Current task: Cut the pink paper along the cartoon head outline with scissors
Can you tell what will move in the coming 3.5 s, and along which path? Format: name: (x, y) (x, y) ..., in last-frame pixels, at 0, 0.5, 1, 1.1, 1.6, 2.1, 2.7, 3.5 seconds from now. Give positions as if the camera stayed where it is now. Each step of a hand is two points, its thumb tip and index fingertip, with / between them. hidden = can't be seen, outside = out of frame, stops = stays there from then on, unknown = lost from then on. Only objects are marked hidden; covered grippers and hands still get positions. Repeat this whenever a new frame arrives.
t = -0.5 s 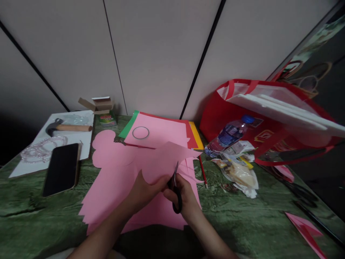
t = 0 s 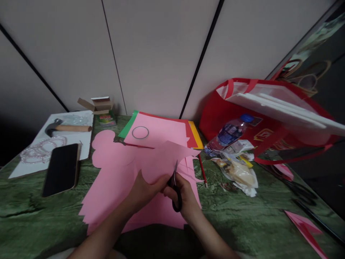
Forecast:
left hand: (168, 174)/(168, 182) (167, 175)/(165, 186) (168, 175)/(167, 187) (168, 174)/(167, 188) (164, 173)/(165, 171) (163, 171)/(161, 172) unknown

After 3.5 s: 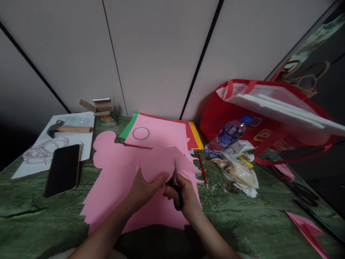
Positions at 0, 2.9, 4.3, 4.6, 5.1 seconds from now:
left hand: (166, 174)/(165, 179) (166, 173)/(159, 169) (164, 169)/(159, 172) (166, 173)/(162, 168) (167, 173)/(163, 166)

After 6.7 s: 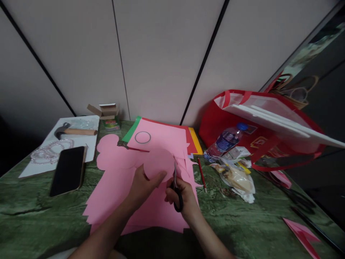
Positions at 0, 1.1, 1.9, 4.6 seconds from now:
pink paper scraps: (185, 171) (185, 171) (185, 171) (161, 173)
left hand: (164, 172)/(161, 173) (165, 175)/(163, 171) (164, 174)/(164, 170) (155, 169)/(153, 168)
right hand: (163, 189)/(168, 189) (164, 186)/(169, 188) (162, 191)/(168, 187) (170, 185)/(174, 176)

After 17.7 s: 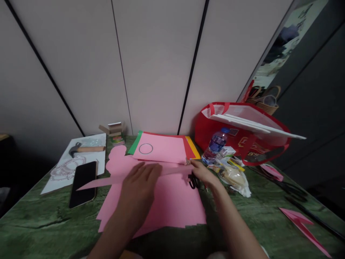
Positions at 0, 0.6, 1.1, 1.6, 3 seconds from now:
black-handled scissors: (193, 178) (207, 177) (202, 173) (198, 169) (190, 163)
large pink paper sheet: (148, 174) (167, 170) (183, 168) (162, 160) (154, 155)
left hand: (147, 179)/(161, 170) (167, 188)/(183, 178) (193, 218)/(189, 207) (163, 169)/(162, 166) (158, 162)/(157, 157)
right hand: (183, 167)/(182, 169) (203, 147)/(195, 156) (197, 155)/(194, 156) (188, 158)/(189, 156) (188, 157)/(184, 155)

